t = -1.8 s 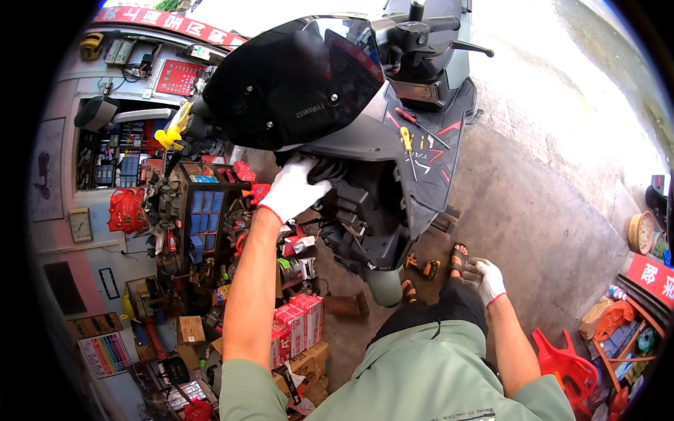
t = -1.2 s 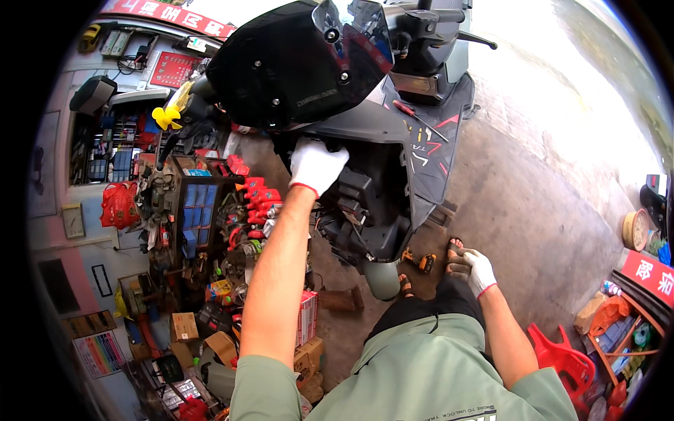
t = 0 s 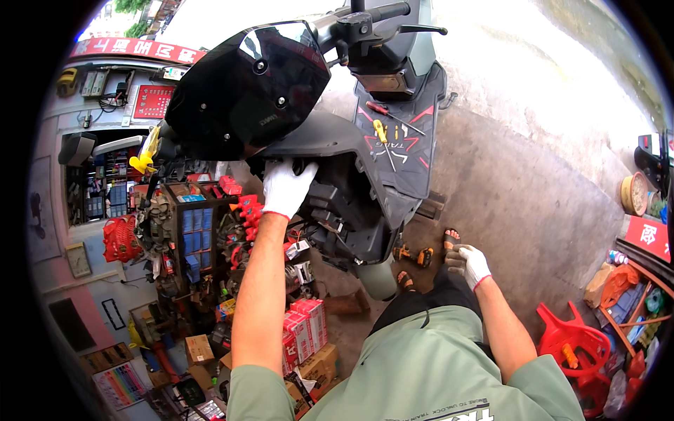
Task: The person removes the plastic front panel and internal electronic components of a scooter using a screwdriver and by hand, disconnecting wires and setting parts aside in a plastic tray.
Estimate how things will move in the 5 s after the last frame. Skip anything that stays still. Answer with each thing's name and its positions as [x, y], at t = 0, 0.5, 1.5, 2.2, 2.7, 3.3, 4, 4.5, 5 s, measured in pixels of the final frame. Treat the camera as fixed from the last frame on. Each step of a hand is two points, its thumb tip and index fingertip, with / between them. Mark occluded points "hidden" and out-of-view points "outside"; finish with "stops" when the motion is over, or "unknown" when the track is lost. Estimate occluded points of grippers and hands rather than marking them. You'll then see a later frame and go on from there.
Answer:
left hand: [313, 166]/[295, 156] [266, 244]/[258, 233] [350, 320]/[350, 314] [348, 315]/[349, 308] [346, 319]/[346, 312] [347, 310]/[349, 302] [321, 272]/[315, 259] [327, 230]/[301, 215] [322, 248]/[314, 234]
right hand: [462, 249]/[454, 247] [460, 243]/[452, 241] [398, 274]/[397, 272] [395, 277]/[394, 274] [391, 277]/[390, 274] [487, 284]/[487, 287] [491, 268]/[489, 269] [460, 212]/[463, 217] [422, 137]/[423, 136]

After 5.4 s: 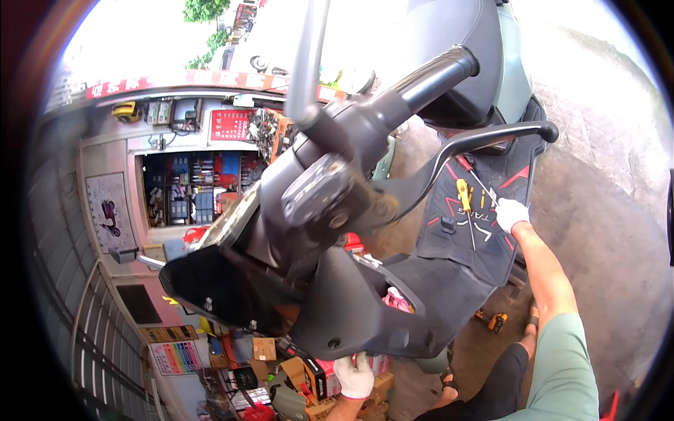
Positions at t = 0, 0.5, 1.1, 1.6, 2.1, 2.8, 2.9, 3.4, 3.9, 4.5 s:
long red-handled screwdriver: [475, 176] [513, 280] [438, 419] [363, 414] [374, 387] [338, 397] [332, 392] [314, 371] [314, 372] [340, 364]
left hand: [360, 349]/[354, 338] [374, 344]/[347, 323] [390, 406]/[396, 399] outside/[392, 420] [358, 375]/[366, 379] [341, 344]/[342, 336] [363, 341]/[370, 333] [383, 346]/[390, 334] [354, 344]/[353, 341] [366, 337]/[375, 339]
right hand: [499, 208]/[502, 209] [520, 331]/[515, 336] outside outside [387, 408]/[398, 398] [345, 410]/[356, 406] [339, 408]/[354, 405] [325, 396]/[342, 391] [324, 394]/[342, 391] [326, 384]/[343, 379]

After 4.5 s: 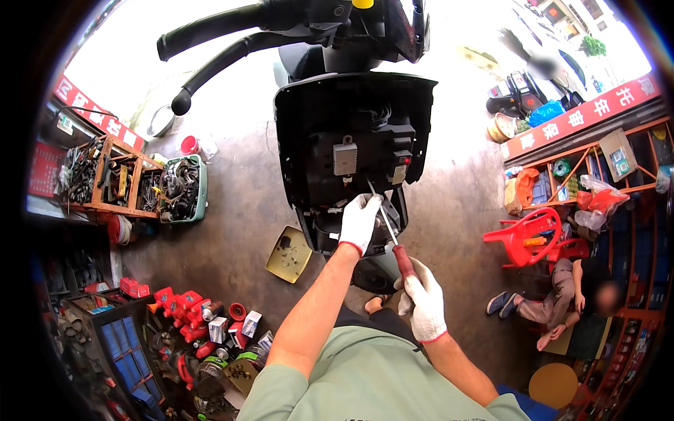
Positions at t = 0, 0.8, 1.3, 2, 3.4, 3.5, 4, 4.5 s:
long red-handled screwdriver: [393, 237] [394, 234] [395, 231] [400, 220] [398, 229] stops
left hand: [379, 197]/[382, 200] [379, 194]/[384, 197] [380, 193]/[386, 197] [400, 209]/[408, 216] [394, 224]/[403, 229] [395, 223]/[402, 224] [390, 226]/[401, 224] [388, 222]/[399, 218]
right hand: [410, 279]/[408, 261] [412, 272]/[408, 258] [421, 267]/[405, 260] [419, 250]/[407, 246] [424, 257]/[407, 259] [410, 260]/[407, 248] [407, 276]/[410, 251] [424, 268]/[413, 253]

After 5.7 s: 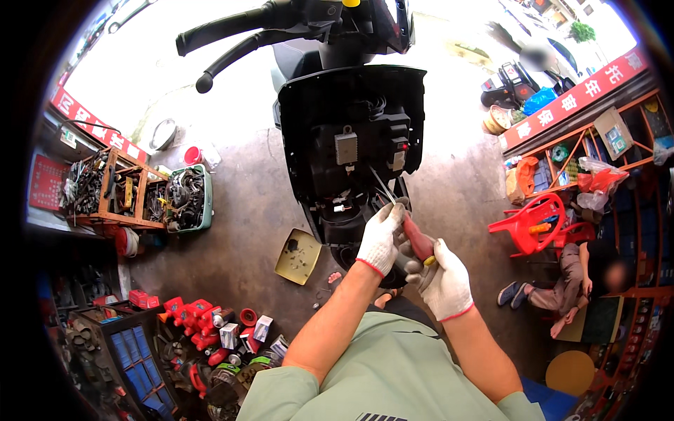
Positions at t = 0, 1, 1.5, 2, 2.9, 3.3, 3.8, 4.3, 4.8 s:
left hand: [398, 206]/[405, 203] [399, 206]/[407, 201] [398, 204]/[408, 198] [399, 207]/[408, 201] [402, 210]/[409, 203] [405, 208]/[411, 201] [407, 209]/[413, 203] [385, 187]/[368, 173] [383, 173]/[364, 166]
right hand: [436, 241]/[415, 237] [433, 245]/[428, 230] [422, 249]/[423, 229] [431, 244]/[429, 227] [425, 253]/[428, 229] [431, 255]/[426, 233] [431, 245]/[433, 225] [437, 238]/[426, 228] [448, 229]/[438, 222]

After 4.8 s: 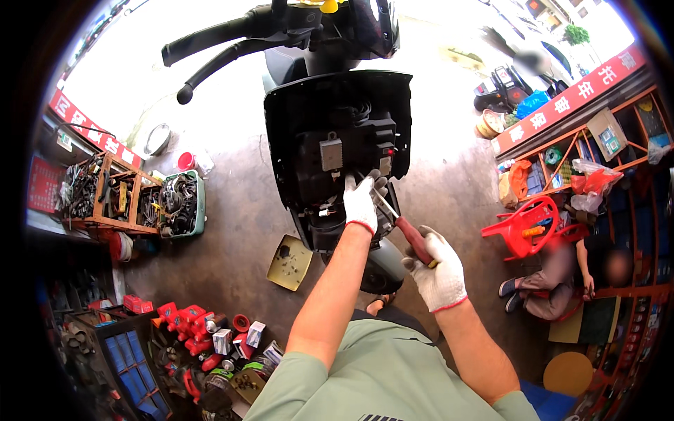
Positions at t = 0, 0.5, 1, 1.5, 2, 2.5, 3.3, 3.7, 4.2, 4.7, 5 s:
long red-handled screwdriver: [393, 213] [399, 207] [395, 206] [406, 231] [416, 274] [405, 270] [398, 271] [418, 254] [427, 229] [418, 167] [414, 160]
left hand: [369, 179]/[351, 172] [370, 172]/[358, 164] [372, 174]/[353, 163] [364, 180]/[358, 174] [328, 195]/[331, 190] [287, 254]/[290, 251] [295, 304]/[293, 302] [313, 259]/[314, 252] [398, 199]/[401, 193] [400, 128]/[404, 125] [397, 122]/[402, 118]
right hand: [433, 234]/[424, 227] [421, 230]/[425, 214] [421, 224]/[418, 217] [432, 261]/[431, 250] [444, 310]/[440, 294] [433, 304]/[427, 289] [428, 305]/[422, 290] [446, 289]/[436, 276] [439, 277]/[443, 250] [436, 221]/[441, 196] [429, 214]/[436, 190]

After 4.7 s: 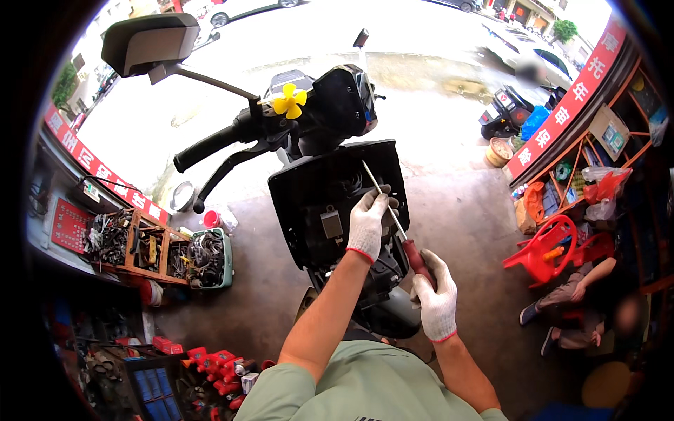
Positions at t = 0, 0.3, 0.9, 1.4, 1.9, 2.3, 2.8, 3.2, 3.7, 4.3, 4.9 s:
long red-handled screwdriver: [401, 230] [397, 225] [396, 225] [395, 221] [403, 219] [402, 220] [405, 222] [406, 221] [408, 221] [405, 220] [411, 217]
left hand: [384, 196]/[389, 191] [380, 190]/[386, 185] [379, 191]/[384, 185] [379, 189]/[386, 186] [410, 218]/[416, 217] [407, 223]/[415, 219] [409, 225]/[416, 218] [410, 225]/[417, 218] [416, 227]/[421, 219] [365, 171]/[373, 170] [358, 157]/[368, 156]
right hand: [418, 278]/[423, 255] [411, 273]/[418, 249] [412, 272]/[417, 249] [421, 258]/[409, 246] [423, 259]/[425, 245] [426, 275]/[424, 252] [425, 276]/[435, 249] [445, 267]/[439, 250] [445, 264]/[437, 251] [442, 261]/[437, 249] [440, 271]/[445, 250]

